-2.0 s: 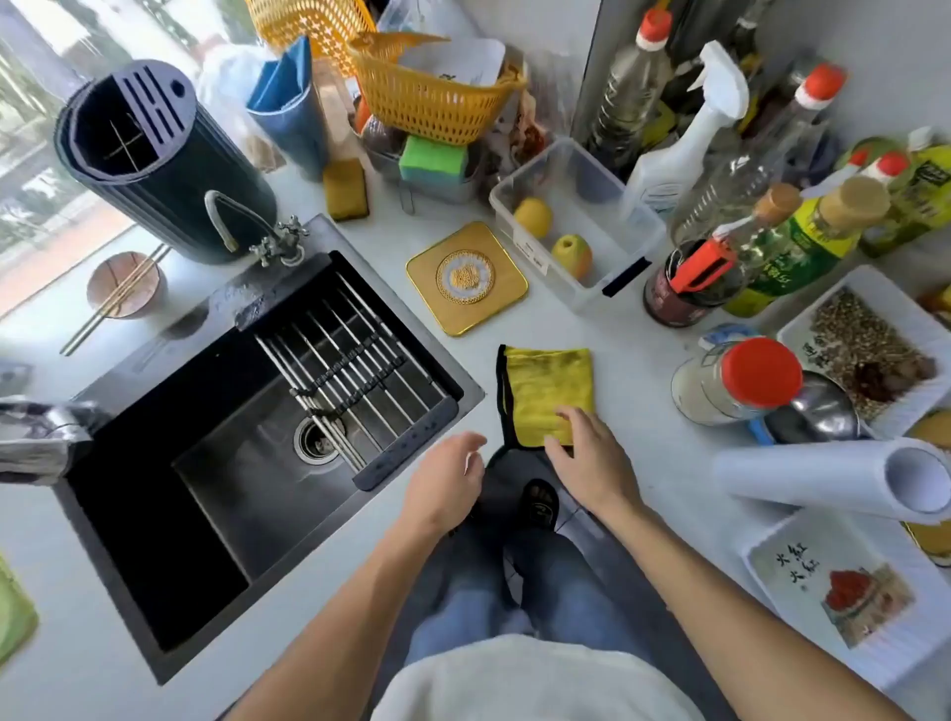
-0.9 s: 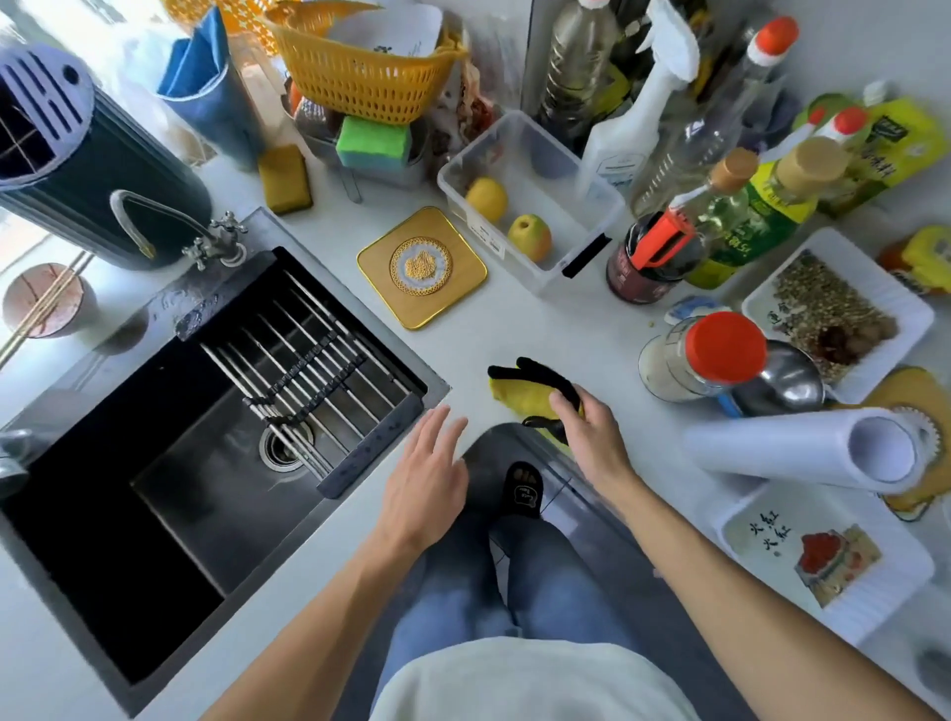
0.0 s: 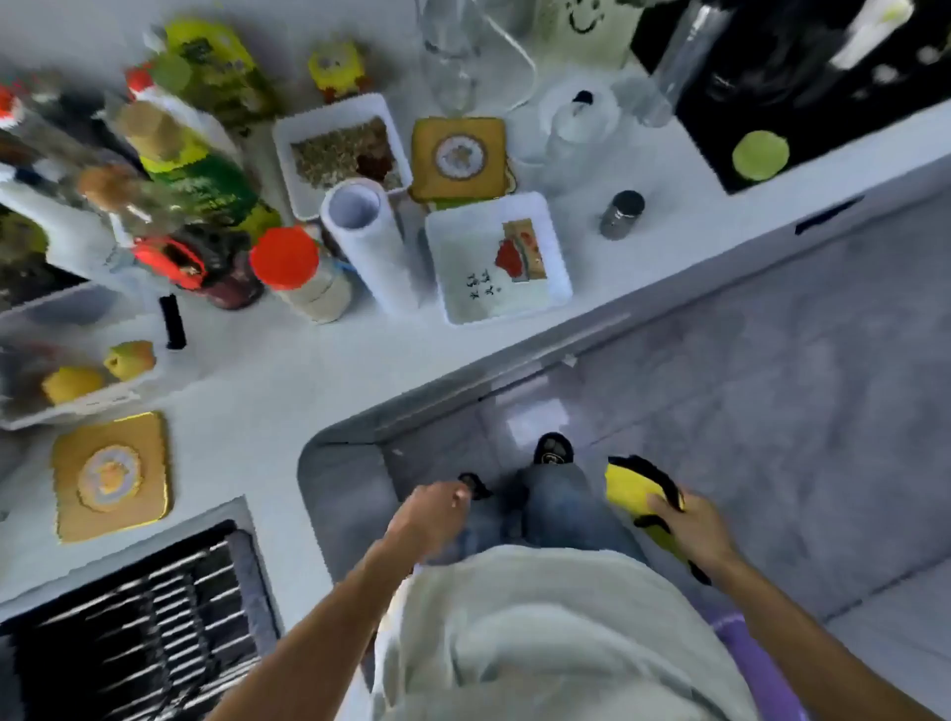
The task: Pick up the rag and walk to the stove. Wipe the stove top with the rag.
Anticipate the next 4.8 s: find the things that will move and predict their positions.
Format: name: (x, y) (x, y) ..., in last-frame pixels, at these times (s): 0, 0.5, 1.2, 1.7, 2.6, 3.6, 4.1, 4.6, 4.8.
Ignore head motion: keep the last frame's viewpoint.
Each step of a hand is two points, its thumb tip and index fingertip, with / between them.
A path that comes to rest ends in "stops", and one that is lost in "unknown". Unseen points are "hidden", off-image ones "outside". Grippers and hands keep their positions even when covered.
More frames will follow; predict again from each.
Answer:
yellow rag with black trim: (648, 502) (795, 613) outside outside outside outside outside outside outside
left hand: (451, 496)/(457, 508) (606, 438)/(602, 442) (791, 334)/(776, 346) outside outside outside outside outside outside
right hand: (651, 504)/(648, 501) (792, 607)/(788, 615) outside outside outside outside outside outside outside

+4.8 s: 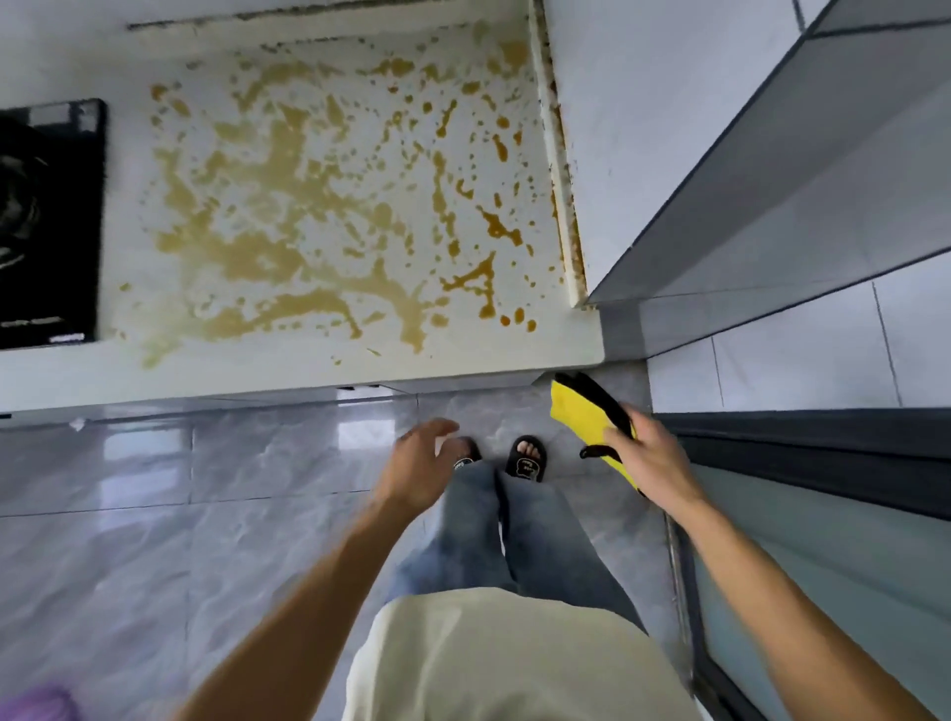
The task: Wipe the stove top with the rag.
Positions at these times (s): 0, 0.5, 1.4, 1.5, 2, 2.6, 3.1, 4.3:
yellow rag with black trim: (594, 421) (529, 312) (521, 253) (520, 254) (518, 214) (516, 229) (519, 284) (504, 276)
left hand: (447, 441)/(455, 429) (492, 391)/(489, 338) (476, 400)/(489, 341) stops
right hand: (610, 433)/(595, 413) (511, 355)/(505, 312) (495, 252)/(510, 217) (492, 256)/(508, 220) (488, 210)/(507, 175) (500, 224)/(506, 189) (503, 287)/(524, 246) (475, 290)/(482, 241)

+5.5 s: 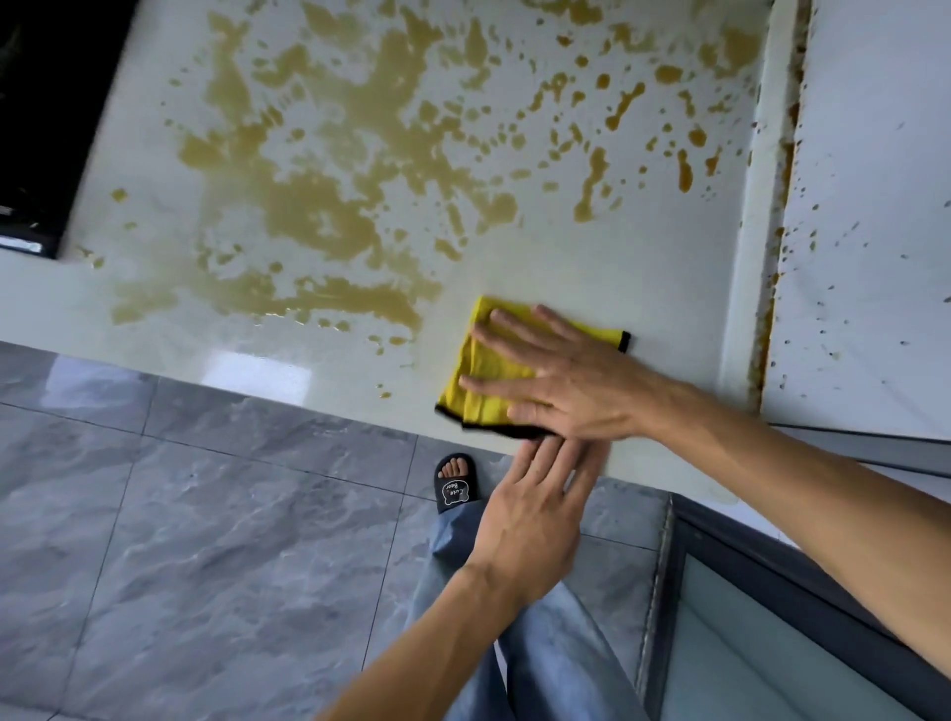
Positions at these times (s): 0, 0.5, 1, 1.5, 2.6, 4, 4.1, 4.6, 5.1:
yellow rag with black trim: (532, 372) (539, 290) (564, 240) (623, 229) (695, 185) (597, 168) (649, 153) (663, 144) (651, 118)
left hand: (561, 517)/(591, 433) (555, 507)/(589, 433) (549, 510)/(591, 432) (559, 509)/(598, 443) (555, 314)/(555, 266) (554, 317)/(555, 270) stops
right hand: (506, 411)/(463, 373) (502, 313)/(484, 257) (519, 249)/(517, 193) (581, 222)/(593, 171) (660, 158)/(701, 119) (554, 168)/(566, 116) (608, 141)/(631, 92) (625, 135)/(650, 86) (613, 108)/(639, 59)

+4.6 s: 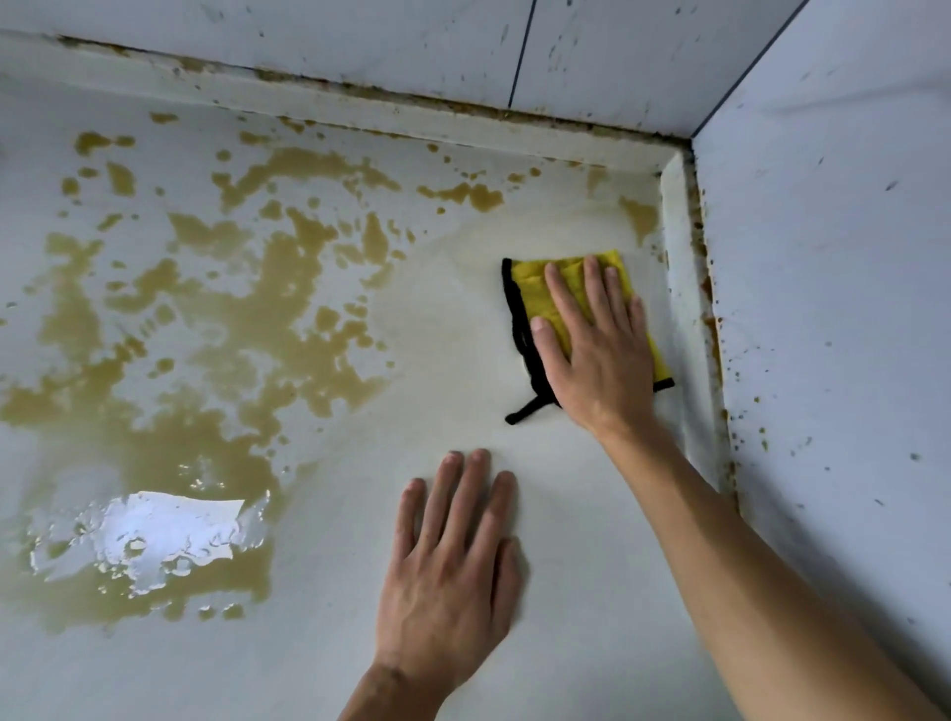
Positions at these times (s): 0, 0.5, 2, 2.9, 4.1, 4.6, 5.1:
yellow rag with black trim: (584, 324) (567, 300) (589, 281) (588, 294) (617, 228) (618, 250) (614, 238)
right hand: (544, 320)/(560, 266) (526, 295)/(544, 242) (600, 204)/(598, 223) (540, 299)/(559, 247) (578, 194)/(644, 173) (578, 222)/(648, 197) (565, 216)/(628, 183)

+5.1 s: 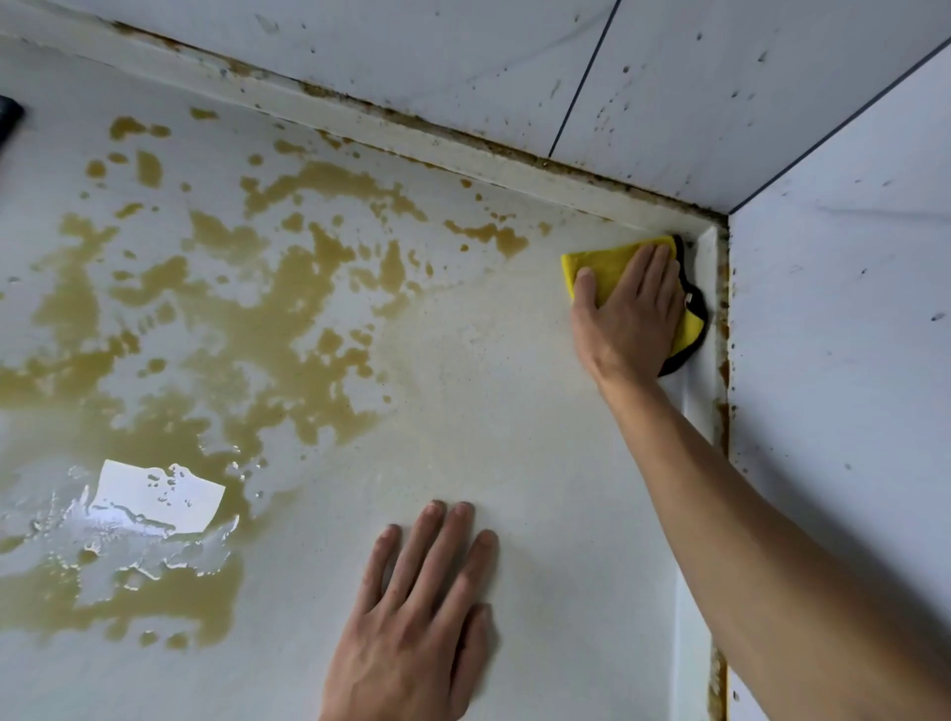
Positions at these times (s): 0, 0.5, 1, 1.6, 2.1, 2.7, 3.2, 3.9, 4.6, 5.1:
yellow rag with black trim: (636, 302) (585, 279) (527, 255) (417, 309) (421, 389) (372, 416) (284, 446) (228, 628) (141, 644) (185, 509)
left hand: (474, 605)/(476, 533) (472, 605)/(476, 533) (474, 601)/(479, 533) (474, 602)/(476, 533) (476, 604)/(474, 535) (424, 665)/(422, 599) (429, 687)/(404, 614) (439, 700)/(410, 651) (447, 713)/(425, 643) (433, 707)/(400, 618)
right hand: (590, 273)/(659, 249) (530, 276)/(581, 225) (472, 258)/(516, 197) (369, 349)/(372, 265) (374, 440)/(372, 349) (323, 465)/(321, 374) (250, 508)/(217, 417) (211, 711)/(122, 643) outside/(26, 668) (145, 584)/(105, 489)

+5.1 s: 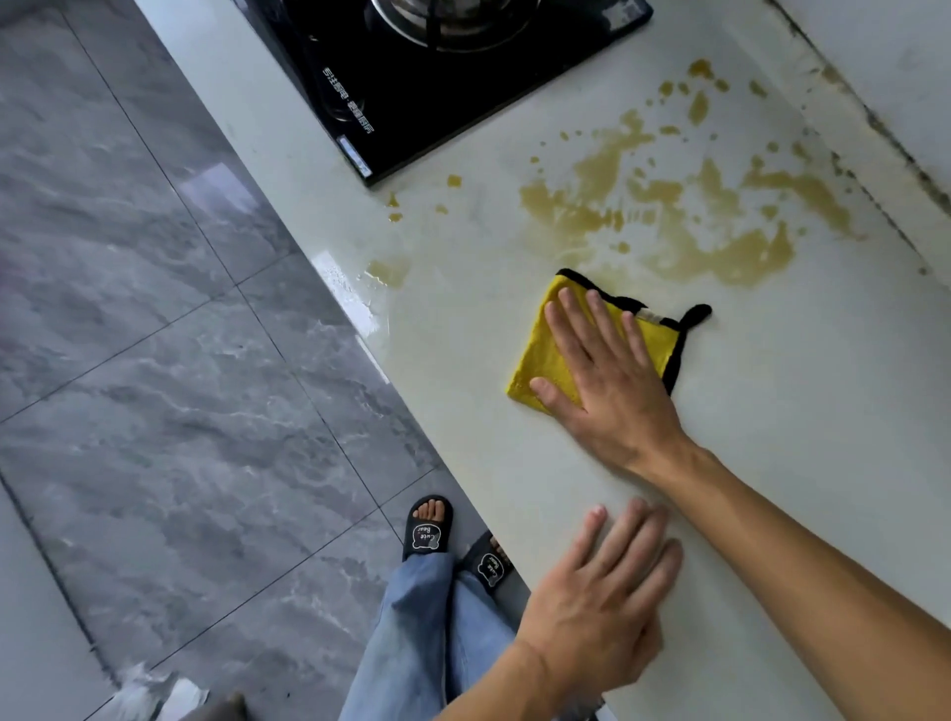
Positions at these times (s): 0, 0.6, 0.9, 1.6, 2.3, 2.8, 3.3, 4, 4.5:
yellow rag with black trim: (597, 354) (655, 383) (608, 270) (649, 352) (646, 357) (648, 351) (846, 286) (762, 413) (694, 391)
left hand: (636, 610)/(650, 536) (526, 412)/(519, 360) (531, 410)/(520, 350) stops
right hand: (539, 378)/(558, 304) (592, 392)/(629, 328) (547, 283)/(578, 220) (639, 285)/(657, 258) (629, 313)/(633, 286) (656, 279)/(670, 295) outside/(926, 200) (915, 366)/(916, 409) (696, 334)/(697, 324)

